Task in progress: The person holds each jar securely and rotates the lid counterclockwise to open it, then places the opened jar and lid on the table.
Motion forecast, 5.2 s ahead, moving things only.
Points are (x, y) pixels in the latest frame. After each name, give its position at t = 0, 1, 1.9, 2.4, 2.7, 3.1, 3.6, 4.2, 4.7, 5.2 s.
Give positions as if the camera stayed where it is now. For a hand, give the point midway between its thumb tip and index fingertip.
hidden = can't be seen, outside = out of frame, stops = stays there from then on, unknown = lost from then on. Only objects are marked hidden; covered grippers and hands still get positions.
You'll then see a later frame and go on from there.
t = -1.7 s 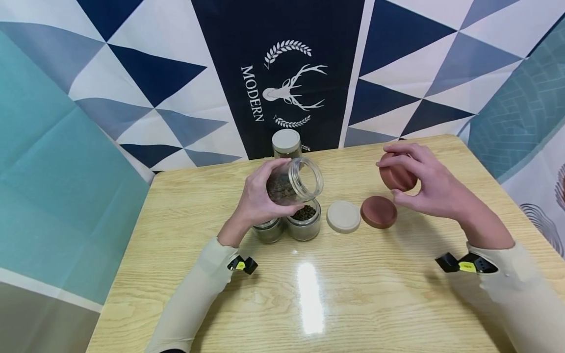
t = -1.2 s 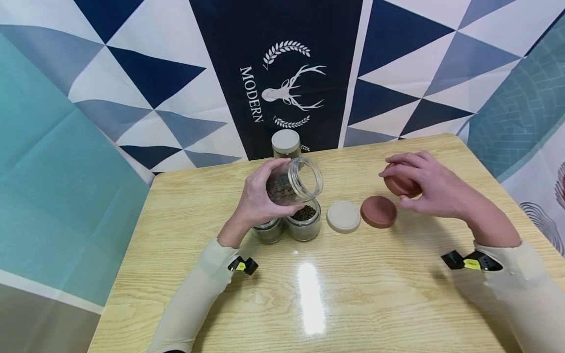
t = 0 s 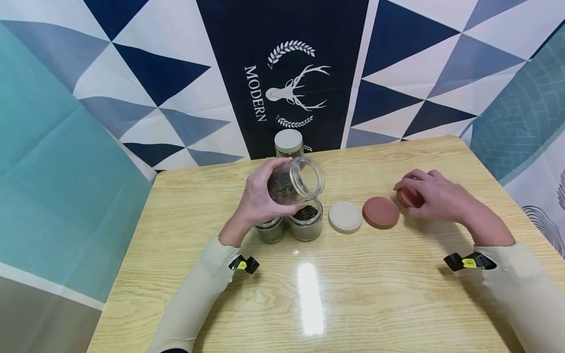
short glass jar of dark beans: (295, 182) (296, 183) (278, 178) (252, 177) (238, 181) (224, 184) (216, 187) (214, 190) (223, 202) (229, 213)
left hand: (306, 182) (306, 183) (288, 179) (264, 179) (250, 182) (237, 184) (226, 184) (223, 188) (233, 199) (239, 211)

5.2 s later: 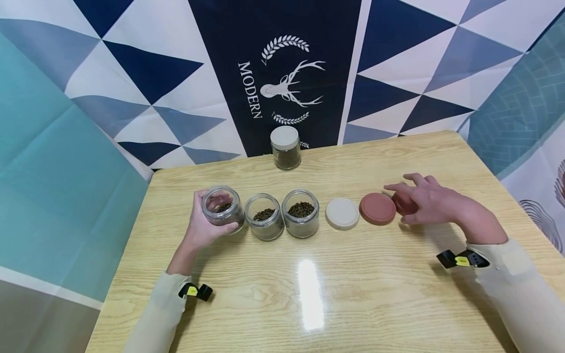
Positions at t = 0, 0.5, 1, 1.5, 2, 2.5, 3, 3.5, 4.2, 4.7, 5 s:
short glass jar of dark beans: (224, 211) (228, 219) stops
left hand: (236, 209) (239, 220) (241, 222) (239, 215) (225, 193) (227, 186) (235, 188) (238, 190) (239, 193) stops
right hand: (405, 205) (404, 206) (403, 206) (400, 203) (396, 192) (379, 177) (368, 172) (342, 167) (309, 148) (293, 138) (284, 135)

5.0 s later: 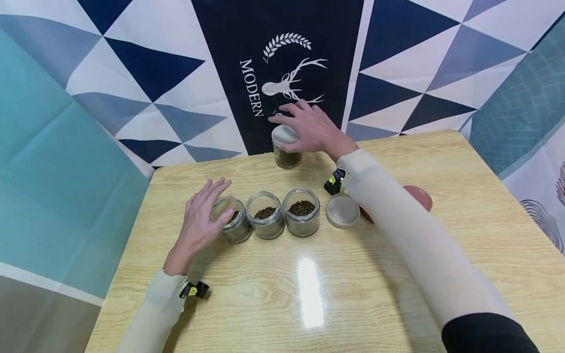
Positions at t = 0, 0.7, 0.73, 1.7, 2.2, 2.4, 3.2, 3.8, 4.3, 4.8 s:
tall glass jar of dark beans: (287, 152) (287, 152) (287, 152) (289, 156) (289, 157) (289, 158) (291, 155) (290, 145) (290, 137) (292, 130)
white screw lid: (285, 135) (285, 135) (285, 135) (286, 142) (287, 142) (287, 143) (289, 139) (291, 129) (299, 122) (310, 118)
right hand: (285, 133) (283, 146) (283, 147) (285, 150) (285, 150) (285, 151) (287, 147) (289, 136) (297, 126) (306, 115)

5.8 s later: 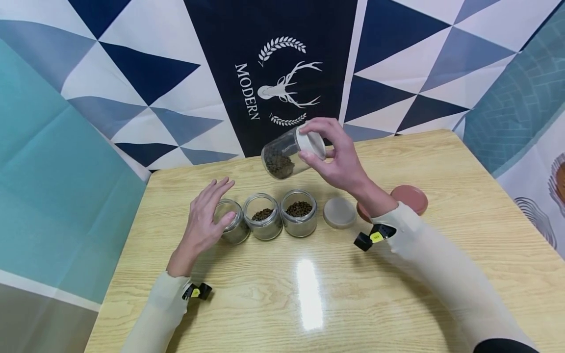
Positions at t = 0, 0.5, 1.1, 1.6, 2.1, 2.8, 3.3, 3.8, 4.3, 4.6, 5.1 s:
tall glass jar of dark beans: (289, 155) (292, 169) (290, 172) (290, 174) (289, 177) (288, 182) (285, 182) (286, 182) (287, 186) stops
white screw lid: (311, 145) (317, 157) (316, 162) (316, 165) (315, 167) (309, 172) (306, 171) (308, 171) (308, 177) (309, 177) (309, 181)
left hand: (244, 195) (243, 195) (249, 185) (270, 179) (292, 180) (301, 180) (299, 180) (301, 181) (300, 184) stops
right hand: (312, 142) (320, 157) (319, 163) (318, 165) (316, 168) (310, 175) (307, 169) (311, 165) (311, 172) (312, 173) (313, 181)

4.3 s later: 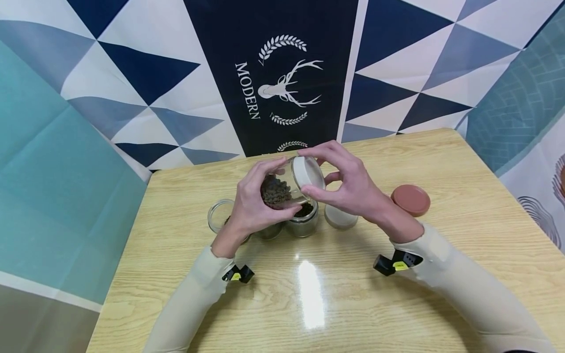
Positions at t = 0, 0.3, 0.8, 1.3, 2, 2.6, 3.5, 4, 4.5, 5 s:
right hand: (312, 172) (313, 173) (314, 181) (314, 179) (311, 179) (314, 189) (313, 181) (315, 189) (312, 182) (315, 188)

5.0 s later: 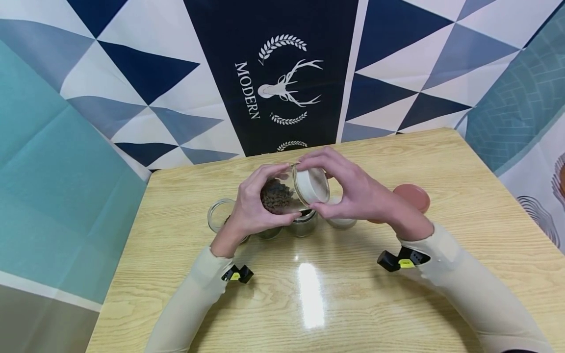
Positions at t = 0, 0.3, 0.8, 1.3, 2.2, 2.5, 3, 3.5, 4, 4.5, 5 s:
tall glass jar of dark beans: (288, 190) (288, 191) (288, 191) (289, 189) (291, 196) (288, 190) (287, 190) (286, 190) (288, 189) (284, 187) (269, 182)
white screw lid: (313, 183) (313, 185) (312, 183) (314, 181) (320, 190) (324, 183) (359, 172) (402, 168) (428, 165) (440, 175) (438, 180)
left hand: (302, 190) (302, 191) (302, 190) (304, 190) (303, 196) (300, 191) (298, 191) (297, 191) (299, 189) (294, 188) (279, 182)
right hand: (315, 188) (317, 192) (313, 168) (311, 178) (323, 200) (326, 192) (360, 180) (401, 175) (428, 174) (442, 182) (441, 185)

